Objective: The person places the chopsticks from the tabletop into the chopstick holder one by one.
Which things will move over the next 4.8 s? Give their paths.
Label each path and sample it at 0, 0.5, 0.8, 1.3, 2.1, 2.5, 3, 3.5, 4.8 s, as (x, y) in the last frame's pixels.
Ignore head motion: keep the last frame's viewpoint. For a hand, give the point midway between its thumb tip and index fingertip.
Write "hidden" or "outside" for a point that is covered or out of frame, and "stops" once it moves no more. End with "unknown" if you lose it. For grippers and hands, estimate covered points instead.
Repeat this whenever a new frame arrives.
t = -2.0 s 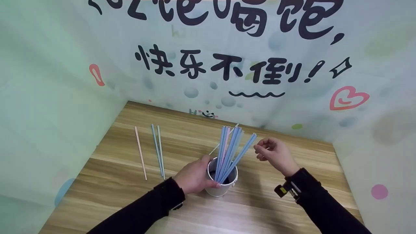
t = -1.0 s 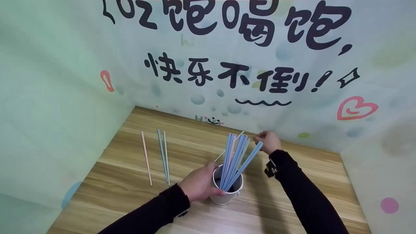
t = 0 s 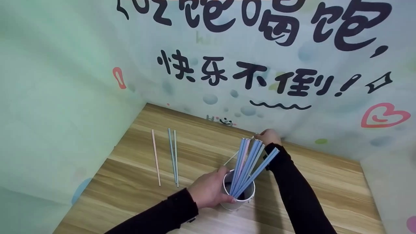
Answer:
pale green chopstick: (238, 151) (238, 151) (237, 152) (238, 153) (280, 176) (283, 176) (288, 174) (299, 170) (286, 159)
right hand: (256, 133) (255, 133) (253, 133) (254, 135) (269, 144) (276, 142) (292, 137) (309, 132) (302, 120)

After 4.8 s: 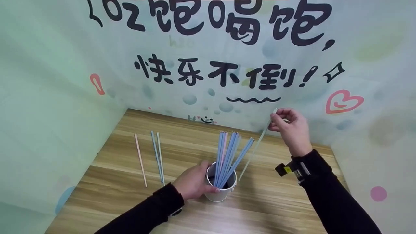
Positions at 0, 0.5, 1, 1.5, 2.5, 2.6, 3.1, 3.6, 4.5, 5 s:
pale green chopstick: (258, 144) (253, 143) (251, 148) (246, 156) (239, 163) stops
left hand: (214, 174) (214, 174) (214, 173) (214, 174) (214, 175) (214, 175) (214, 174) (214, 174) (173, 158) (151, 153)
right hand: (271, 109) (267, 111) (265, 118) (261, 129) (250, 145) (249, 147) (241, 162) (229, 175) (225, 176) (226, 175)

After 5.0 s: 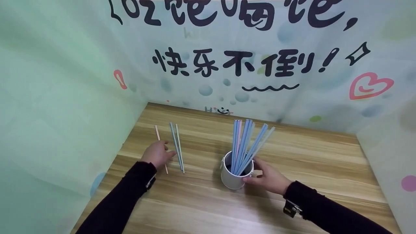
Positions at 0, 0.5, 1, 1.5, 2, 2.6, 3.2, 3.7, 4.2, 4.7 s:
pink chopstick: (162, 150) (162, 150) (162, 150) (162, 149) (163, 150) (163, 151) (157, 149) (155, 151) (162, 141) (179, 131)
left hand: (171, 142) (158, 137) (155, 137) (156, 132) (158, 128) (156, 130) (156, 130) (153, 127) (157, 114) (171, 105)

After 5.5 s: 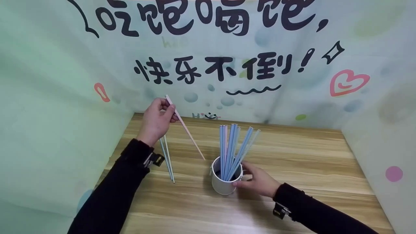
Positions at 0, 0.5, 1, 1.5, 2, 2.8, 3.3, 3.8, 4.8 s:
pink chopstick: (186, 127) (196, 130) (200, 134) (206, 139) (212, 146) (216, 152) stops
left hand: (172, 102) (184, 103) (189, 108) (197, 113) (206, 122) (213, 132) (215, 134) (205, 136) (161, 139)

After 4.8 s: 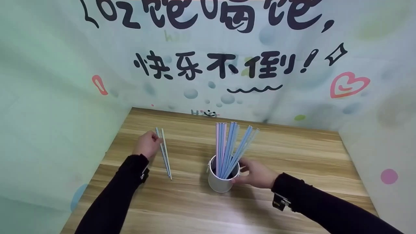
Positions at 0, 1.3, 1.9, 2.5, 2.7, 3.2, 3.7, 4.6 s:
blue chopstick: (163, 152) (163, 152) (166, 148) (167, 148) (166, 149) (155, 154) (153, 155) (158, 151)
left hand: (159, 135) (155, 132) (157, 129) (159, 132) (158, 133) (156, 133) (152, 134) (147, 122)

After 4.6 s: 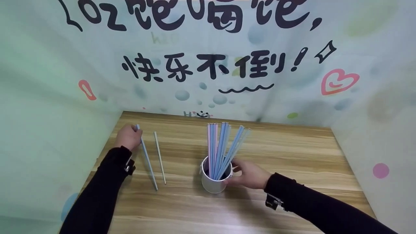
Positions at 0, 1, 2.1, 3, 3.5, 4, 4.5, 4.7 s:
blue chopstick: (147, 157) (160, 131) (185, 127) (199, 138) (204, 146) (206, 149) stops
left hand: (138, 126) (144, 101) (172, 97) (191, 107) (200, 117) (204, 123) (205, 127) (204, 129)

